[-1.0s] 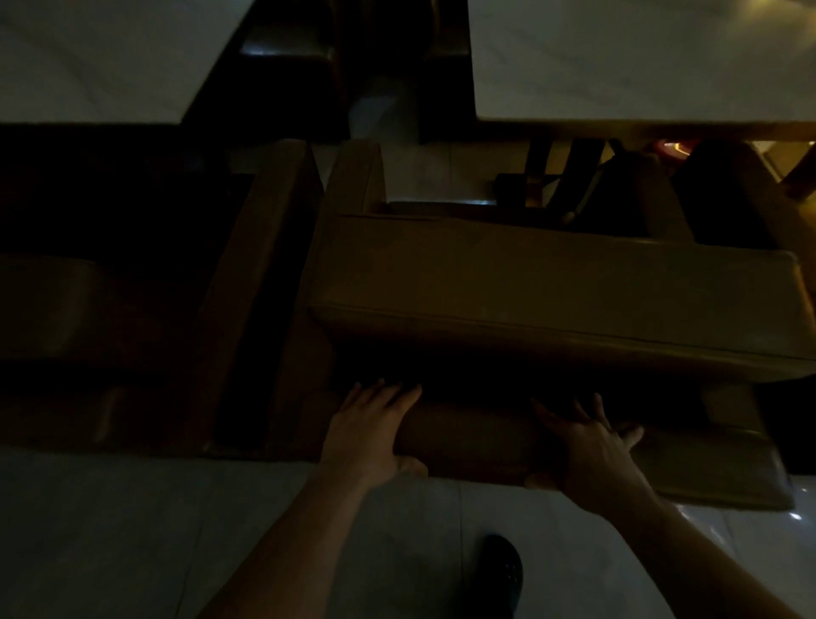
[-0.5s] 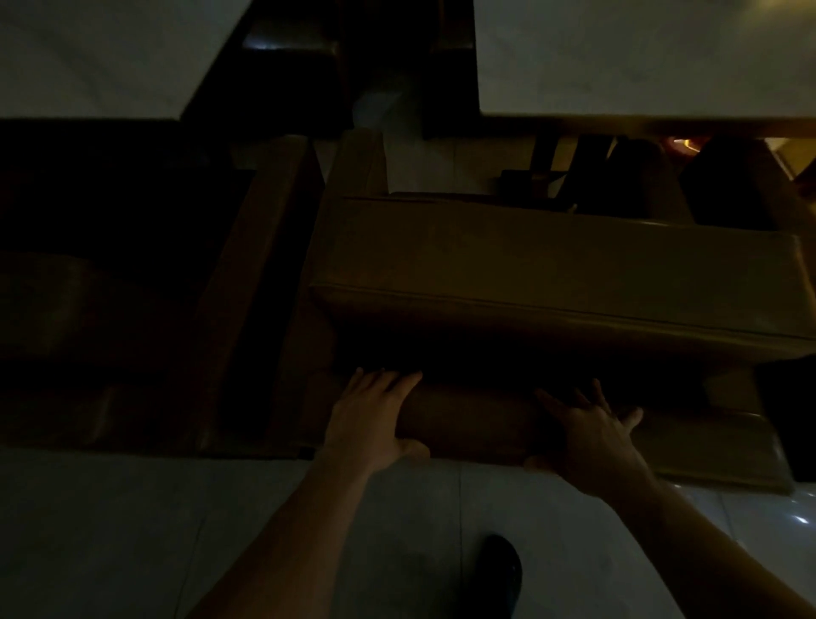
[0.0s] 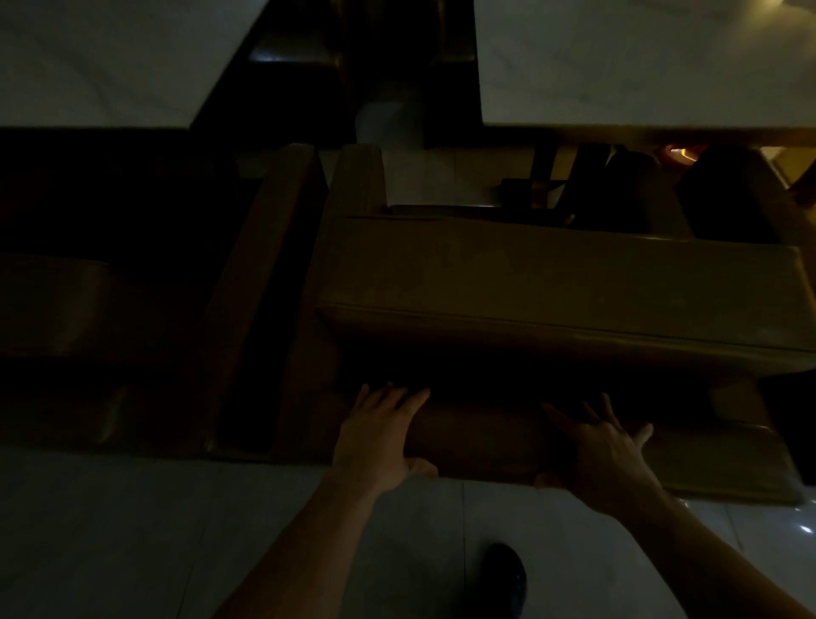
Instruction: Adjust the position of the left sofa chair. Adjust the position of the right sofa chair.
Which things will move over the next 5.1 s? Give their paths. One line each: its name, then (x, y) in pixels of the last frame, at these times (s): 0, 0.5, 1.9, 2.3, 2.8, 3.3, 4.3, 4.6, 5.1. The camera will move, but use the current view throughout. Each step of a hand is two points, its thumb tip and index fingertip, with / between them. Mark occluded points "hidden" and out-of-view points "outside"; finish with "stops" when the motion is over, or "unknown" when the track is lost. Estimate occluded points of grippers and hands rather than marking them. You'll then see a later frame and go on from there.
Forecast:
brown leather sofa chair: (546, 306) (546, 307) outside stops
left hand: (440, 462)/(428, 379) (440, 463)/(429, 377) (445, 479)/(425, 388) (476, 560)/(441, 417) outside/(689, 500) outside outside outside outside
right hand: (532, 474)/(541, 388) (532, 472)/(541, 384) (530, 480)/(544, 398) (562, 559)/(593, 432) outside unknown

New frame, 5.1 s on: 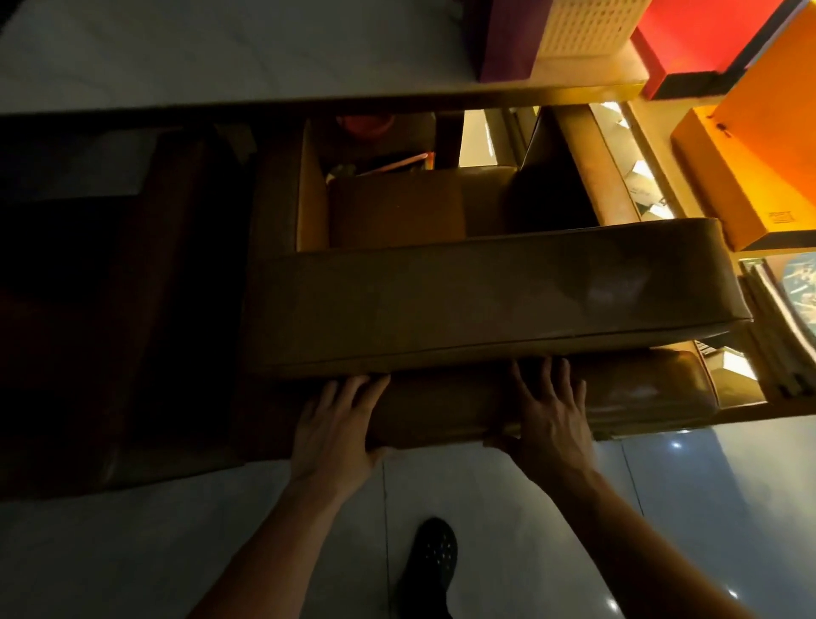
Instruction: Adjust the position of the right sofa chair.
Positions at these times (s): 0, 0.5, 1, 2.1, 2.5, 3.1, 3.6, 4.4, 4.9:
brown leather sofa chair: (485, 306) (475, 310) (444, 349) (428, 322) (418, 316) (430, 317) (426, 315) (415, 323) (400, 334)
left hand: (397, 445)/(385, 370) (363, 450)/(353, 383) (319, 519)/(299, 441) (317, 470)/(296, 401) (317, 475)/(291, 403) (327, 466)/(304, 402) (330, 462)/(305, 398) (330, 472)/(305, 405) (324, 480)/(304, 405)
right hand: (480, 438)/(519, 354) (446, 452)/(486, 376) (404, 513)/(440, 435) (403, 461)/(430, 390) (403, 464)/(429, 392) (421, 456)/(442, 385) (420, 453)/(442, 381) (416, 461)/(442, 389) (414, 469)/(439, 390)

